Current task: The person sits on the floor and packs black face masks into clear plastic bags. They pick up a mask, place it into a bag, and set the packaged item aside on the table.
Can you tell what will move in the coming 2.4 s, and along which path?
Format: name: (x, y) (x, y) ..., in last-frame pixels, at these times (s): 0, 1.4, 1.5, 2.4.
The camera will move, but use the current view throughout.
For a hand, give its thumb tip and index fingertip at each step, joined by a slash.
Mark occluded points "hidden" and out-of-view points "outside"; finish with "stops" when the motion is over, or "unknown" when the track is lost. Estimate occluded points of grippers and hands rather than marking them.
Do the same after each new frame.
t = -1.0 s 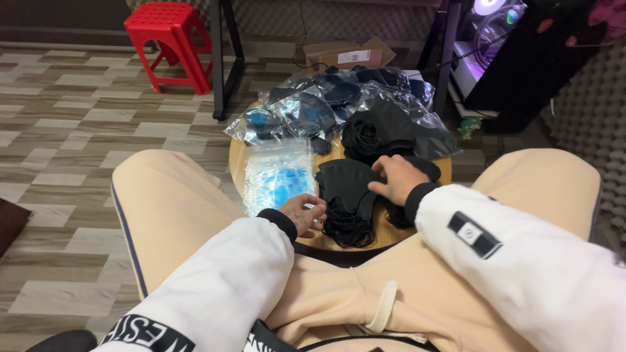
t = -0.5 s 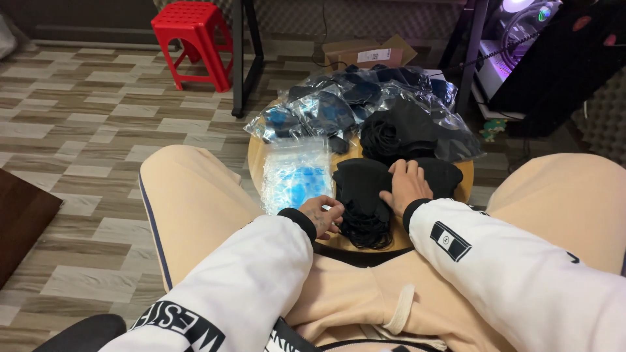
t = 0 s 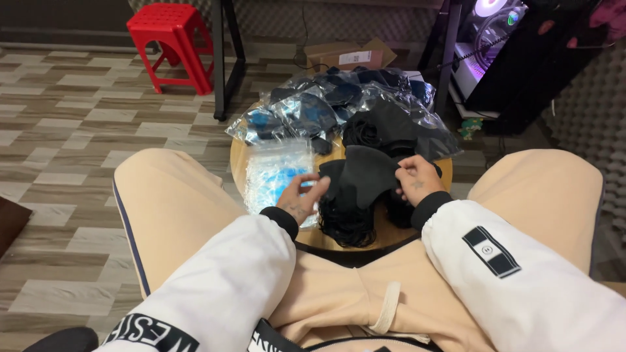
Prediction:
black face mask: (370, 173) (315, 192) stops
left hand: (330, 178)/(317, 179) (310, 184)/(299, 187) (311, 185)/(299, 187) (306, 181)/(298, 183)
right hand: (399, 173)/(398, 170) (353, 200)/(352, 191) (354, 201)/(352, 193) (379, 174)/(377, 170)

